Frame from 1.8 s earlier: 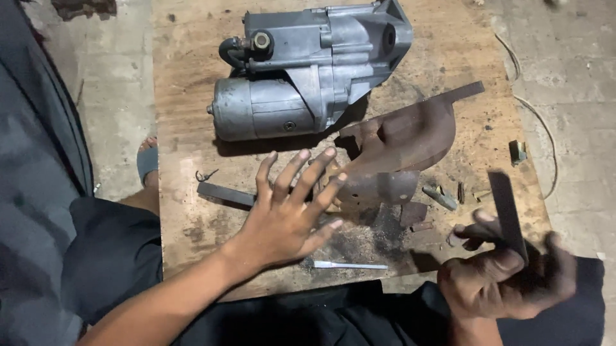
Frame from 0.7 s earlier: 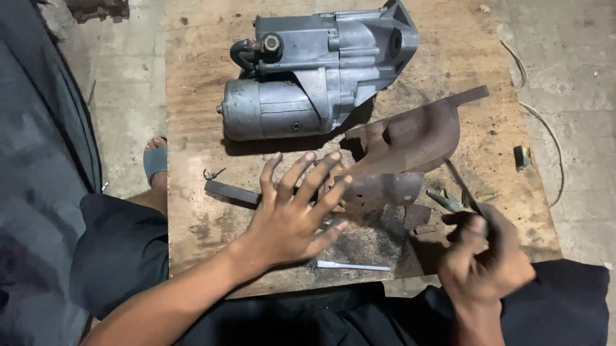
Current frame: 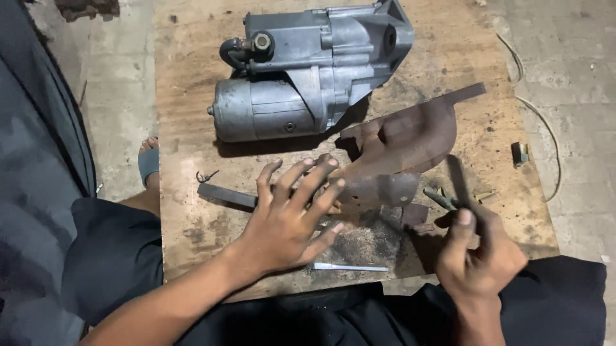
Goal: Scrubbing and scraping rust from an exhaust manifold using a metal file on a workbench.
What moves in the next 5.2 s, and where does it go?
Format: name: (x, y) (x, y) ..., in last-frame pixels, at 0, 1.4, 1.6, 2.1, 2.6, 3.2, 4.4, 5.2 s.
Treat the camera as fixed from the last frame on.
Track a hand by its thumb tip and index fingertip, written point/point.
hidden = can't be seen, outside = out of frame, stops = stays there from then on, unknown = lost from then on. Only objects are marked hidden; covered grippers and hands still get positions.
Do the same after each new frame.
flat metal file: (463, 194) (467, 154) (507, 152) (460, 166) (454, 167) (432, 206) (451, 206) (372, 240)
left hand: (345, 232)/(340, 181) (341, 228)/(342, 187) (340, 229)/(341, 186) (341, 229)/(342, 188) (341, 231)/(343, 186) (330, 219)/(313, 184) (334, 223)/(330, 174) (337, 216)/(334, 169)
right hand: (465, 215)/(466, 209) (462, 172)/(470, 176) (499, 170)/(503, 180) (461, 184)/(467, 201) (458, 187)/(466, 213) (436, 211)/(429, 211) (485, 210)/(473, 200) (363, 239)/(368, 224)

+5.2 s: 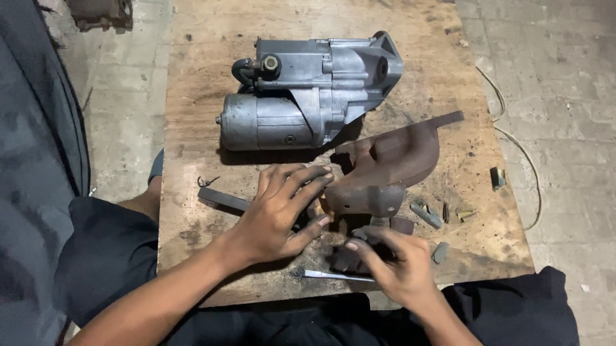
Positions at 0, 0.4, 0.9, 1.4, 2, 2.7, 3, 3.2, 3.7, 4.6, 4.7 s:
flat metal file: (361, 248) (356, 249) (359, 247) (364, 254) (354, 237) (339, 234) stops
right hand: (353, 246)/(358, 233) (352, 242)/(356, 240) (350, 247)/(356, 238) (365, 261)/(382, 258) (355, 248)/(356, 246) (342, 244)/(338, 223) (340, 246)/(340, 226) (339, 246)/(340, 225) (339, 244)/(343, 225) (348, 243)/(344, 225) (346, 244)/(343, 224)

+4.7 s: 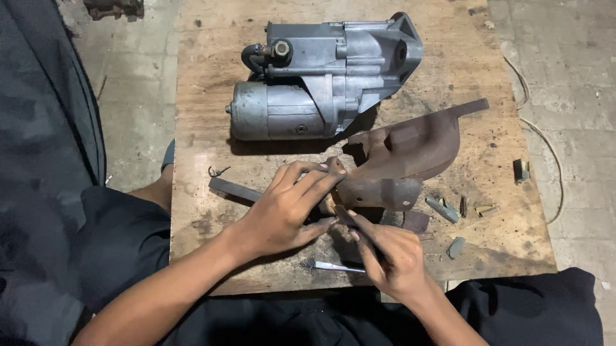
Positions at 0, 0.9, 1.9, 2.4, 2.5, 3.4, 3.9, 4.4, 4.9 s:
flat metal file: (352, 226) (353, 224) (353, 218) (353, 218) (352, 218) (350, 220) (361, 222) (345, 243) (350, 237)
right hand: (356, 238)/(354, 217) (364, 227)/(355, 213) (373, 222)/(353, 212) (366, 225)/(354, 214) (365, 224)/(351, 211) (362, 245)/(353, 220) (367, 230)/(365, 217) (359, 250)/(348, 241) (365, 241)/(357, 232)

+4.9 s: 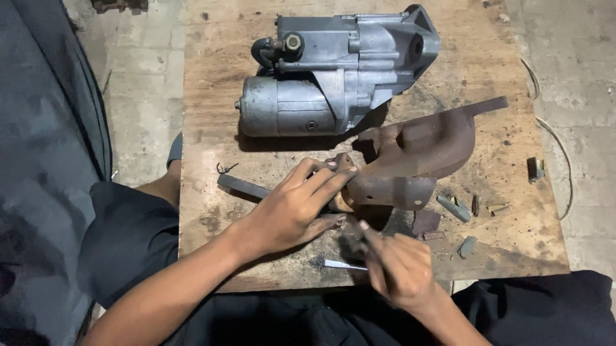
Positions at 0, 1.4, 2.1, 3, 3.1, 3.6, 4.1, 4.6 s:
flat metal file: (360, 235) (368, 226) (361, 224) (362, 224) (361, 224) (361, 225) (357, 229) (360, 239)
left hand: (337, 223)/(349, 172) (338, 221)/(348, 173) (338, 219)/(347, 174) (328, 221)/(347, 175) (331, 217)/(349, 175) (318, 215)/(350, 170) (314, 210)/(339, 160) (317, 215)/(319, 197)
right hand: (375, 240)/(367, 231) (373, 234)/(367, 228) (364, 222)/(372, 243) (366, 220)/(376, 245) (365, 220)/(373, 243) (364, 220)/(368, 245) (360, 223)/(373, 250) (361, 242)/(375, 259)

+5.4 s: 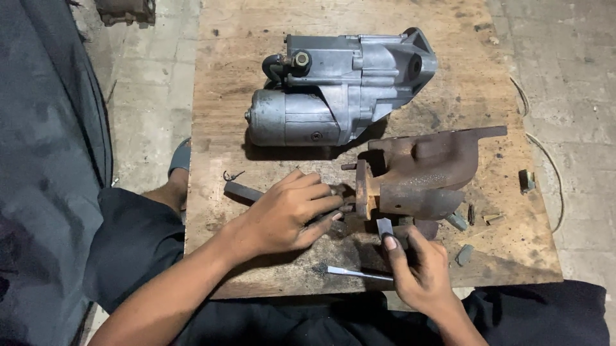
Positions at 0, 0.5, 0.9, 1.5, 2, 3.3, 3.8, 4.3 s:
flat metal file: (388, 237) (424, 226) (410, 220) (346, 244) (328, 193) (349, 192) (309, 162) (297, 145)
small brush with silver handle: (358, 274) (358, 274) (358, 274) (358, 274) (365, 273) (389, 209) (550, 262) (462, 180)
rusty exhaust manifold: (421, 176) (412, 168) stops
left hand: (339, 221)/(340, 206) (318, 216)/(317, 205) (333, 218)/(326, 209) (335, 225)/(327, 229) (317, 210)/(318, 204) (337, 214)/(332, 208) (303, 175)/(304, 169) (292, 158)/(289, 149)
right hand: (390, 240)/(399, 259) (430, 237)/(430, 225) (405, 244)/(413, 229) (378, 251)/(381, 228) (379, 290)/(376, 265) (386, 242)/(377, 249) (499, 268)/(496, 246) (463, 223)/(451, 213)

